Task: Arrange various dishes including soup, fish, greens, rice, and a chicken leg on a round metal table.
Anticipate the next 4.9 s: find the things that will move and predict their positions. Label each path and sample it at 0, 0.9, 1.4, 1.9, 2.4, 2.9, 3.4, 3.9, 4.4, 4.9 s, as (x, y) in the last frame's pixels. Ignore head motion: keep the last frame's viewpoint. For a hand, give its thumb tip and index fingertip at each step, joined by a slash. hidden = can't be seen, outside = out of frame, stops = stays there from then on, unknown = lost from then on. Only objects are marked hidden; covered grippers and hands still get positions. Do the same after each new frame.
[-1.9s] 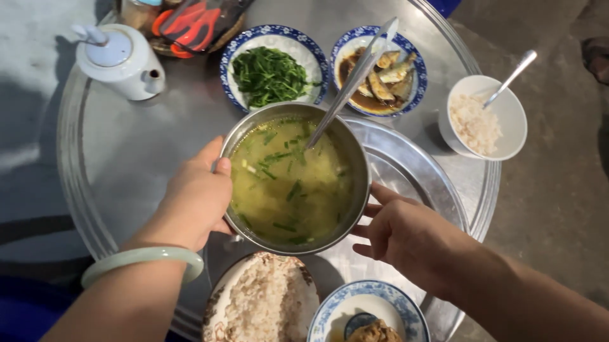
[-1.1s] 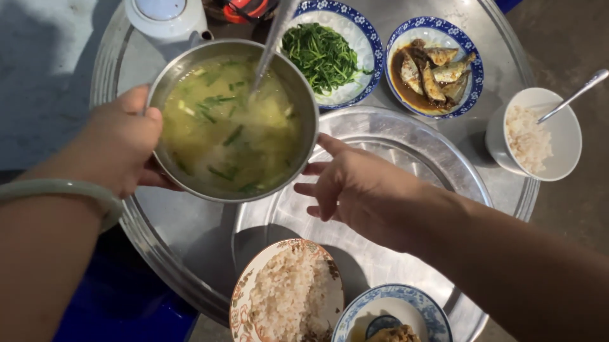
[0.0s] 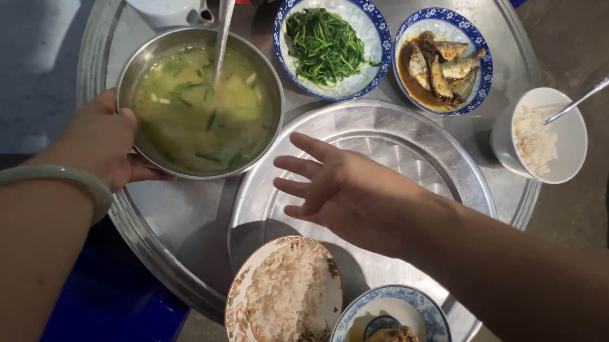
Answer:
metal bowl of soup with ladle: (200, 103) (253, 27) stops
brown floral plate of rice: (284, 293) (275, 297) (291, 269) (386, 169) (475, 85) (470, 23) outside (466, 4) (482, 12) outside
left hand: (129, 108)/(147, 96) (247, 256)/(255, 253) (257, 232)/(267, 204) (320, 161)/(329, 127) (390, 100)/(403, 61) (385, 47)/(392, 20) (384, 27)/(389, 2) (386, 36)/(392, 9) (394, 45)/(401, 17) (430, 35)/(435, 5)
right hand: (308, 206)/(293, 141) (421, 273)/(399, 237) (425, 274)/(395, 219) (470, 190)/(439, 181) (498, 132)/(471, 116) (496, 99)/(471, 94) (527, 70)/(497, 74) (548, 74)/(500, 73) (608, 55)/(547, 50) outside/(569, 19)

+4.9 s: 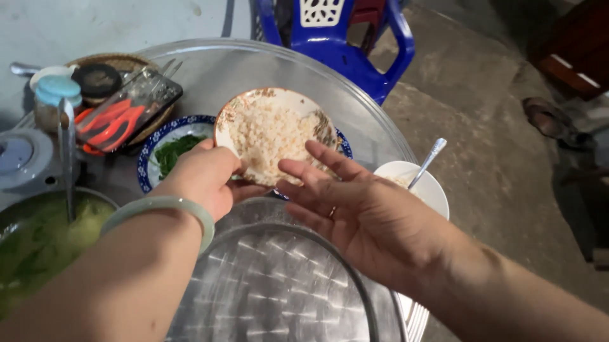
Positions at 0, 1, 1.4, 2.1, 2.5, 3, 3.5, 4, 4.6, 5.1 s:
brown floral plate of rice: (274, 136) (245, 152) (227, 169) (252, 118) (261, 98) (252, 88) (248, 97) (243, 104) (242, 96) (249, 97)
left hand: (241, 161)/(249, 133) (219, 199)/(208, 153) (196, 212)/(195, 169) (241, 156)/(224, 139) (258, 133)/(247, 123) (256, 117)/(248, 112) (248, 118)/(240, 115) (238, 125)/(237, 122) (233, 117)/(231, 121) (272, 147)/(268, 150)
right hand: (317, 179)/(311, 147) (311, 200)/(274, 146) (296, 243)/(258, 168) (326, 124)/(288, 112) (357, 93)/(320, 88) (354, 86)/(313, 81) (359, 84)/(319, 81) (371, 85)/(322, 84) (371, 102)/(325, 97) (381, 144)/(318, 135)

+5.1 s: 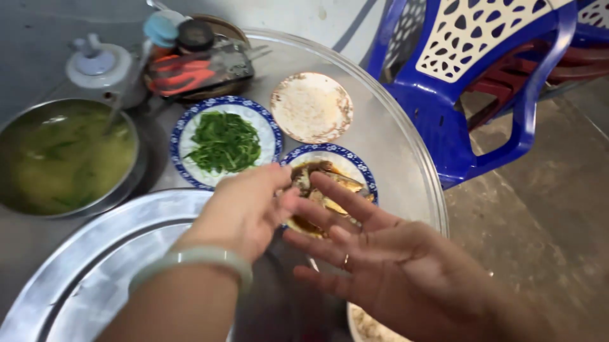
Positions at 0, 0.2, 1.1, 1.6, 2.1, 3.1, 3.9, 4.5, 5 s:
left hand: (282, 166)/(281, 166) (234, 224)/(243, 214) outside/(71, 334) outside/(32, 341) outside outside (117, 341)/(121, 312) outside outside
right hand: (350, 241)/(304, 183) (278, 316)/(250, 232) outside unknown

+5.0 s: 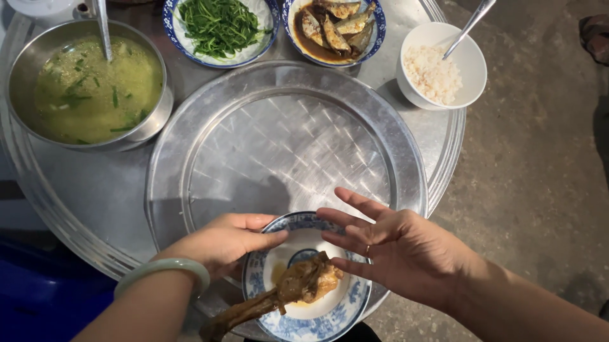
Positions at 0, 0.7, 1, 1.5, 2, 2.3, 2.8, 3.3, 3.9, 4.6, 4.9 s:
blue-and-white plate with chicken leg: (306, 276) (308, 278) (313, 277) (312, 240) (251, 142) (274, 146) (303, 164) (339, 165) (318, 172) (317, 168) (307, 175)
small white bowl of chili sauce: hidden hidden hidden (308, 326) (308, 326) (308, 326) (308, 326) (305, 281) (274, 236) (189, 165) (157, 169)
left hand: (284, 231)/(293, 229) (279, 238)/(282, 229) (280, 233)/(285, 223) (263, 201)/(263, 191) (201, 144)/(206, 136) (222, 145)/(223, 138) (239, 148)/(250, 144) (272, 278)/(267, 245) (256, 239)/(251, 214) (193, 197)/(191, 176) (163, 201)/(161, 178)
right hand: (367, 239)/(340, 198) (356, 256)/(323, 206) (352, 256)/(322, 205) (384, 204)/(348, 162) (395, 155)/(380, 168) (359, 174)/(352, 167) (362, 192)/(349, 200) (387, 200)/(373, 206) (371, 204)/(356, 211) (371, 200)/(360, 206) (363, 208)/(350, 213)

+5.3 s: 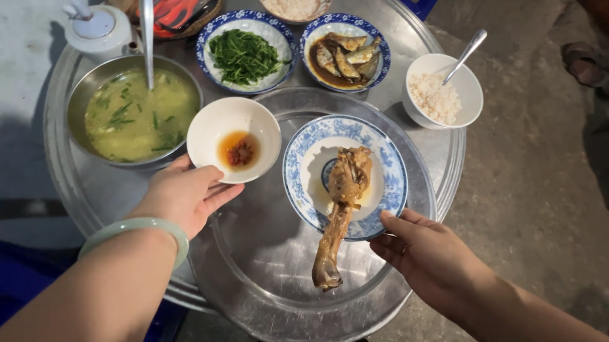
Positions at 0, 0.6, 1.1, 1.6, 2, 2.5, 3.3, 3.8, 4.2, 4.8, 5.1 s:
blue-and-white plate with chicken leg: (344, 178) (371, 150) (408, 97) (467, 51) (476, 33) (474, 31) (470, 31) (463, 11) outside outside outside
small white bowl of chili sauce: (234, 140) (309, 76) (357, 40) outside outside (417, 7) (402, 22) (418, 10) outside outside outside
left hand: (217, 171)/(217, 154) (279, 112)/(279, 97) (327, 84)/(314, 72) (382, 44)/(370, 40) (409, 33)/(399, 29) (387, 36)/(385, 34) (360, 67)/(360, 59) (442, 18)/(428, 16) (415, 4)/outside (364, 5)/outside (350, 9)/(345, 1)
right hand: (387, 212)/(375, 216) (414, 183)/(401, 188) (459, 117)/(443, 125) (516, 65)/(496, 78) (521, 51)/(505, 63) (517, 46)/(500, 57) (510, 46)/(495, 56) (496, 32)/(479, 44) (477, 4)/(459, 17) outside outside

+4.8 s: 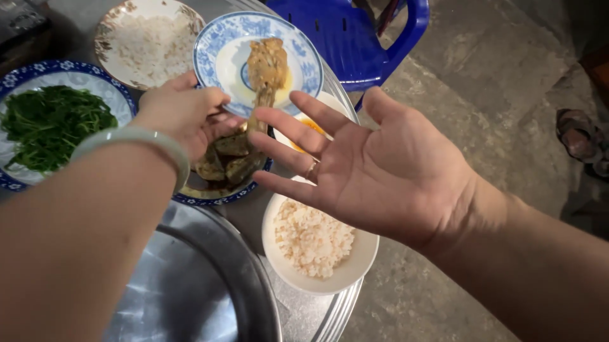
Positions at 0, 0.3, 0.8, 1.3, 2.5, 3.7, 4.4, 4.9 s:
blue-and-white plate with chicken leg: (258, 65) (255, 58) (253, 55) (265, 56) stops
left hand: (224, 95)/(221, 74) (230, 83)/(230, 68) (240, 77)/(244, 80) (244, 90)/(246, 97) (239, 18)/(233, 37) (33, 236)/(50, 223) outside outside
right hand: (374, 90)/(283, 90) (373, 93)/(288, 106) (374, 82)/(284, 90) (373, 69)/(283, 79) (357, 57)/(258, 69) (156, 155)/outside outside/(198, 314) outside/(224, 315)

